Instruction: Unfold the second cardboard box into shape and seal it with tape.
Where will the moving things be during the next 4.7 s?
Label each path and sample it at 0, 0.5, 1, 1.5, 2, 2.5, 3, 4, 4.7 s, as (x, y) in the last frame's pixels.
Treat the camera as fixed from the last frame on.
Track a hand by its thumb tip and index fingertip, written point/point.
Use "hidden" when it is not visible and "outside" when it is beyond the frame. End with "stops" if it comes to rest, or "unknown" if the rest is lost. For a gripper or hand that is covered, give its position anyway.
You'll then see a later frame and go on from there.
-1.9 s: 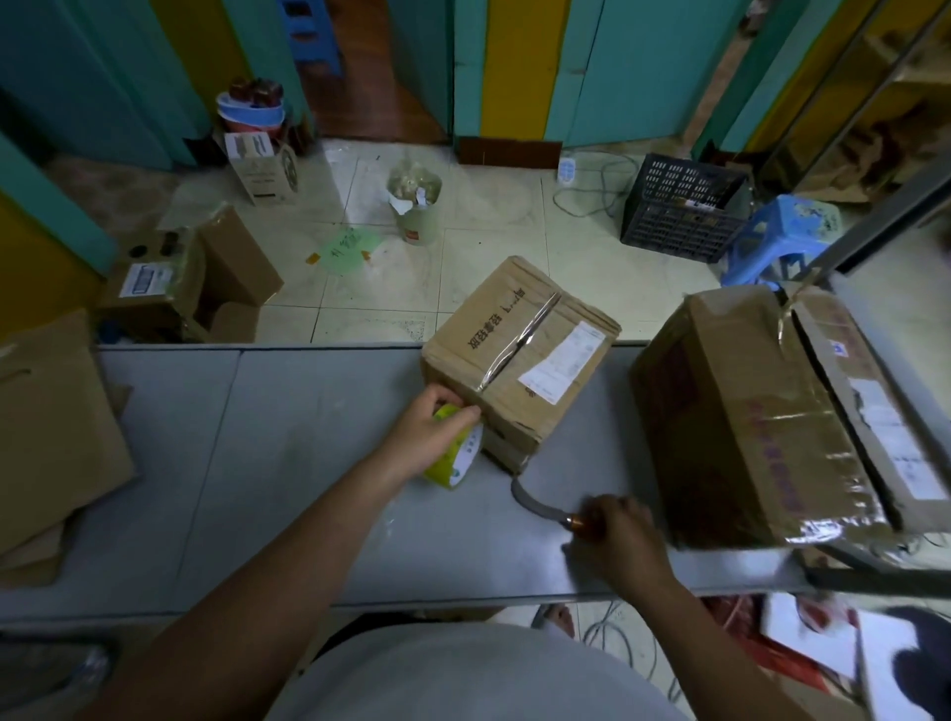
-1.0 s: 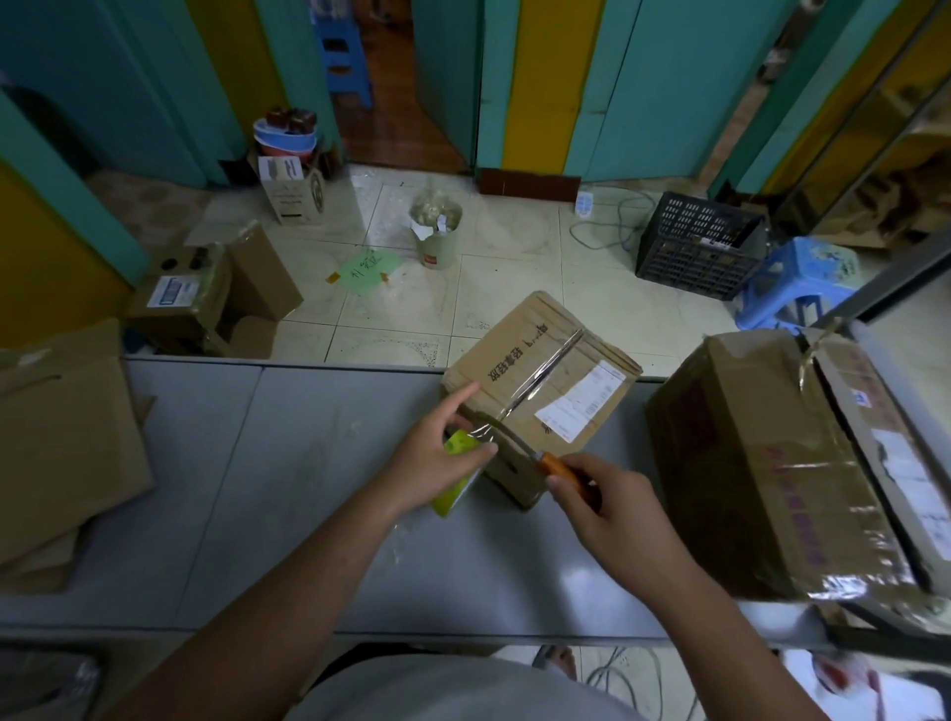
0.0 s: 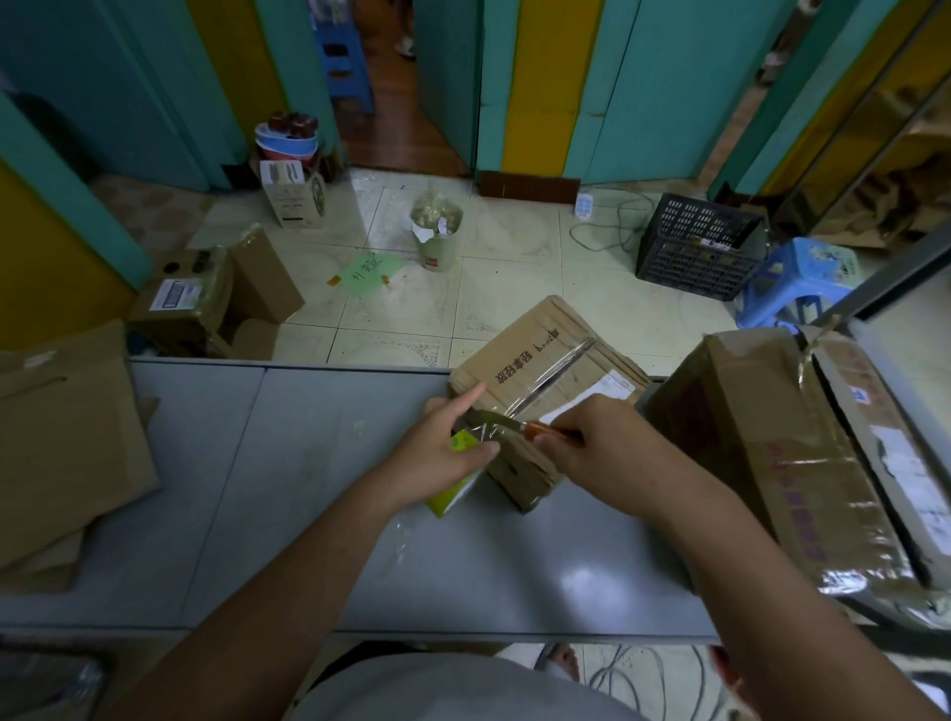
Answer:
yellow-green roll of clear tape: (456, 476) (456, 472) (457, 474) (430, 481) (418, 448) (442, 470) (446, 460) (458, 437) (499, 418)
curved knife with orange handle: (525, 430) (513, 431) (527, 455) (551, 548) (559, 558) stops
left hand: (494, 443)/(479, 377) (495, 438)/(482, 377) (492, 443)/(486, 377) (476, 465)/(471, 381) (451, 463)/(449, 379) (460, 471)/(480, 404) (461, 478)/(478, 412) (499, 450)/(483, 370) (545, 464)/(531, 344)
right hand: (542, 434)/(572, 467) (525, 430)/(560, 461) (534, 458)/(554, 494) (555, 566)/(560, 557) (556, 501)/(559, 511) (495, 421)/(505, 415) (491, 418)/(497, 417) (563, 471)/(532, 400) (527, 409)/(523, 407)

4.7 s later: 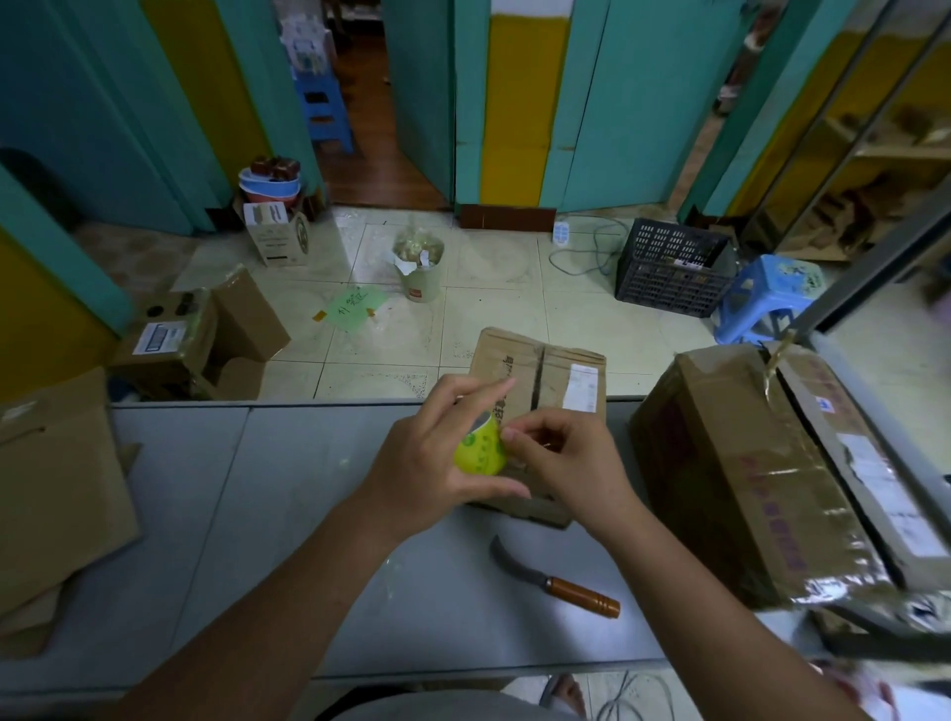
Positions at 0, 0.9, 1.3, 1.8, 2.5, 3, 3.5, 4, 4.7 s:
yellow-green roll of clear tape: (478, 446) (483, 450) (470, 446) (457, 441) (441, 453) (433, 454) (393, 457) (408, 452) (379, 451)
left hand: (525, 489)/(505, 373) (492, 447)/(471, 467) (494, 441)/(447, 459) (480, 426)/(458, 447) (480, 439)/(429, 466) (459, 434)/(425, 457) (458, 444)/(384, 449) (439, 432)/(392, 451) (443, 442)/(377, 438)
right hand: (506, 436)/(502, 434) (530, 425)/(523, 435) (543, 430)/(537, 449) (563, 400)/(548, 423) (572, 422)/(580, 431) (586, 426)/(584, 438) (607, 442)/(608, 458) (623, 445)/(619, 464) (638, 462)/(632, 477)

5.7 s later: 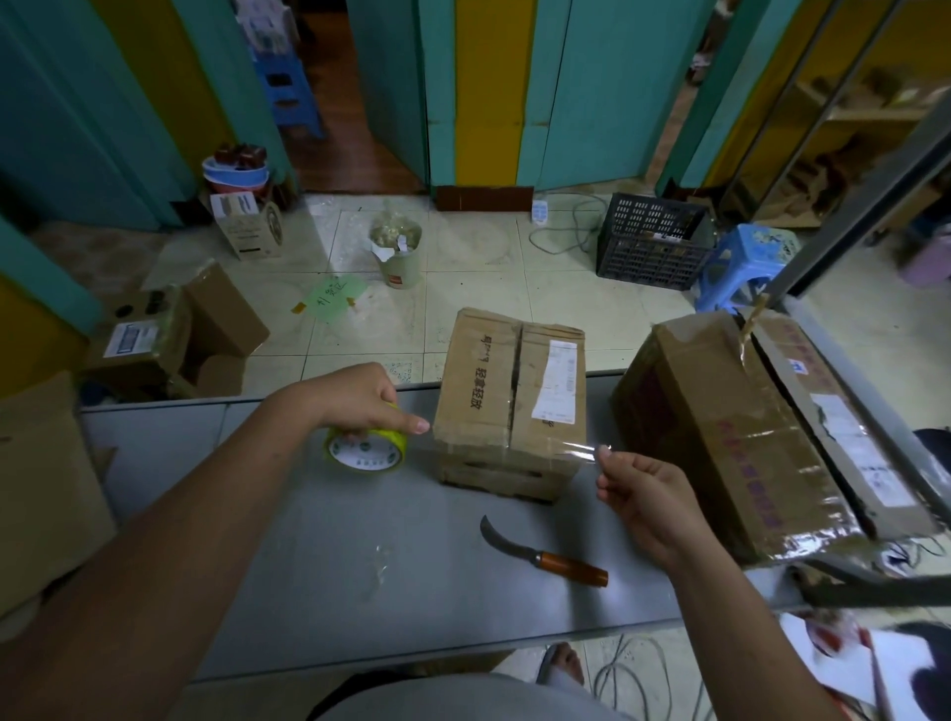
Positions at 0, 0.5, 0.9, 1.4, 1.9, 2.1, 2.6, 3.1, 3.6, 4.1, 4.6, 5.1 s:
small cardboard box with white label: (511, 400) (511, 400) (511, 400) (513, 401) (501, 394) stops
yellow-green roll of clear tape: (367, 443) (367, 442) (372, 450) (394, 453) (429, 500) (454, 510) (457, 511) (461, 507) (450, 521) (445, 520) (439, 520) (436, 519)
curved knife with orange handle: (536, 557) (536, 557) (536, 557) (536, 557) (536, 557) (536, 557) (536, 557) (536, 557) (536, 557) (537, 559) (565, 545) (507, 501)
left hand: (425, 430)/(374, 415) (424, 427)/(372, 412) (429, 433)/(374, 417) (441, 433)/(396, 432) (466, 458)/(435, 475) (484, 462)/(454, 482) (476, 466)/(448, 491) (477, 467)/(481, 419) (477, 471)/(479, 415) (472, 485)/(481, 415) stops
right hand: (600, 455)/(594, 465) (602, 452)/(596, 464) (592, 458)/(588, 471) (577, 456)/(567, 478) (592, 407)/(575, 434) (597, 381)/(574, 397) (506, 436)/(507, 423) (510, 436)/(510, 420) (527, 441)/(522, 427) (557, 584)/(555, 558) (586, 583)/(582, 562) (519, 519)/(523, 532)

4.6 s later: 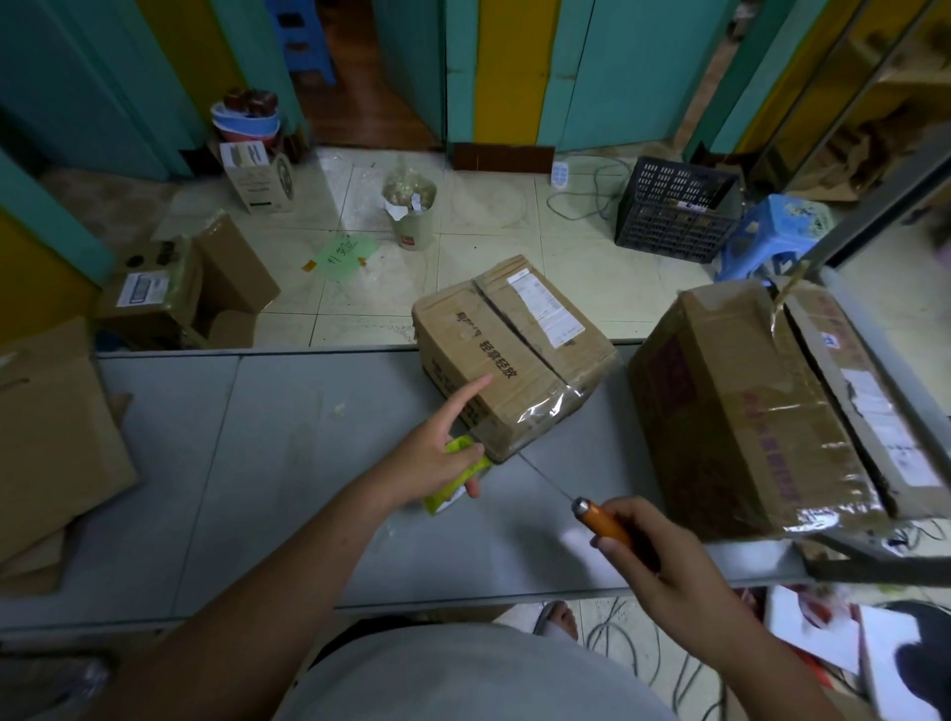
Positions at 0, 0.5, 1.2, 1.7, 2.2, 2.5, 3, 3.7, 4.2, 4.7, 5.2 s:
yellow-green roll of clear tape: (455, 476) (448, 477) (447, 474) (444, 466) (410, 450) (348, 440) (348, 443) stops
curved knife with orange handle: (580, 507) (523, 461) (553, 508) (569, 520) stops
left hand: (486, 446)/(499, 375) (488, 445)/(496, 371) (477, 441)/(494, 371) (472, 439)/(495, 370) (423, 463)/(435, 371) (376, 463)/(391, 388) (415, 412)/(419, 387) (470, 420)/(476, 391) (501, 391)/(507, 384) (518, 417)/(519, 397) (499, 421)/(516, 395)
right hand: (598, 544)/(594, 524) (532, 480)/(535, 493) (568, 531)/(566, 529) (579, 544)/(580, 512) (588, 399)/(586, 382) (575, 387)/(570, 367) (608, 345)/(607, 326) (601, 347)/(592, 339) (550, 378)/(553, 351) (549, 411)/(538, 392) (561, 410)/(541, 386)

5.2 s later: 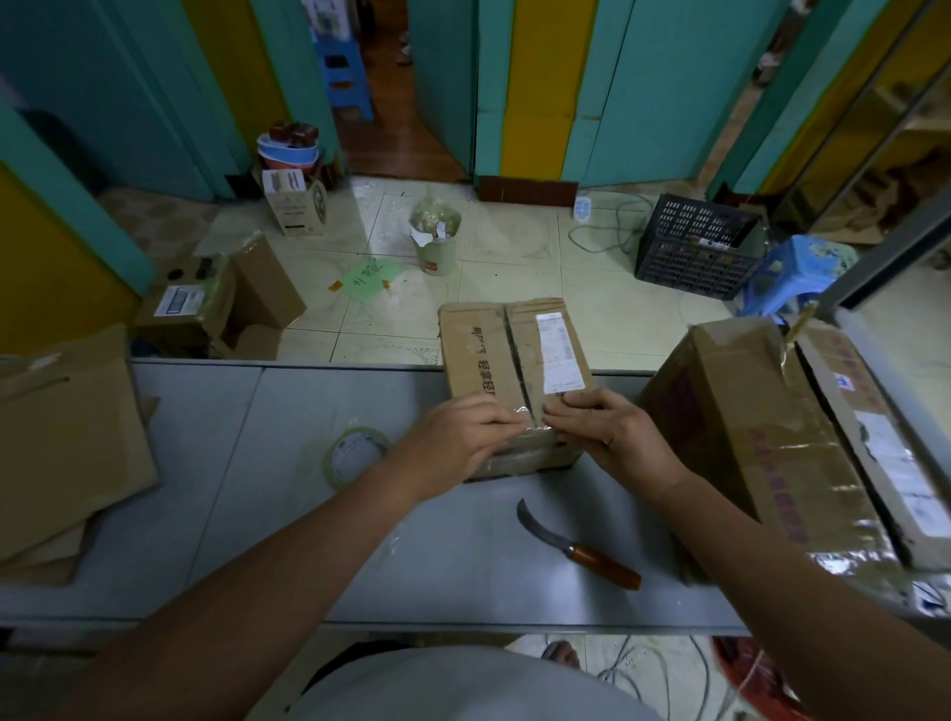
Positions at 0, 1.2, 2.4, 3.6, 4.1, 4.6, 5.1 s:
small cardboard box with white label: (516, 384) (517, 378) (512, 386) (512, 388) (496, 380) (517, 406) (512, 374)
left hand: (505, 444)/(522, 419) (449, 434)/(440, 432) (433, 442)/(451, 406) (455, 448)/(452, 408) (456, 395)/(435, 368) (458, 353)/(468, 323) (478, 392)/(430, 368)
right hand: (566, 436)/(548, 411) (584, 442)/(592, 441) (599, 453)/(584, 409) (577, 451)/(575, 412) (548, 405)/(562, 383) (558, 378)/(576, 366) (555, 384)/(607, 371)

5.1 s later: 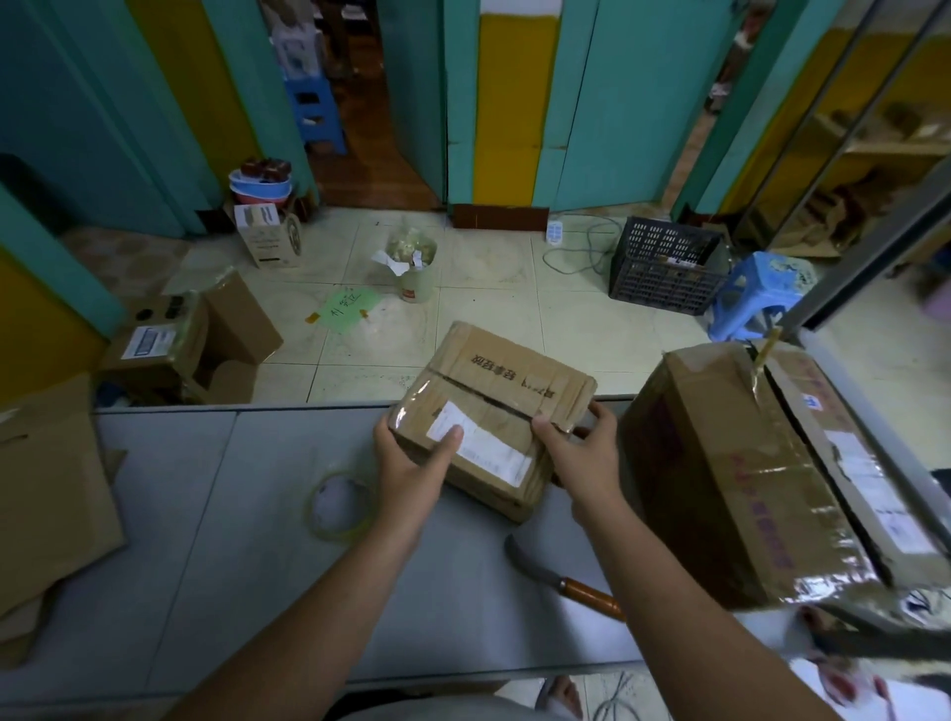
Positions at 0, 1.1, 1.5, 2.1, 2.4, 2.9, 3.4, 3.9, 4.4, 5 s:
small cardboard box with white label: (493, 418) (482, 427) (479, 433) (473, 427) stops
yellow-green roll of clear tape: (340, 505) (340, 505) (340, 505) (333, 511) (332, 491) (368, 466) (411, 512) (398, 499) (380, 508) (359, 508)
left hand: (460, 431)/(411, 407) (439, 409)/(416, 384) (466, 436)/(422, 387) (359, 555)/(346, 527) (350, 519)/(336, 526) (421, 487)/(404, 482) (444, 491)/(431, 499) (451, 471)/(411, 500) (419, 469)/(379, 500) (406, 464)/(351, 495)
right hand: (537, 418)/(587, 401) (498, 442)/(534, 415) (497, 442)/(538, 415) (586, 463)/(584, 477) (534, 466)/(533, 474) (453, 447)/(454, 414) (501, 442)/(495, 447) (540, 448)/(533, 459) (552, 431)/(546, 435) (604, 431)/(589, 435)

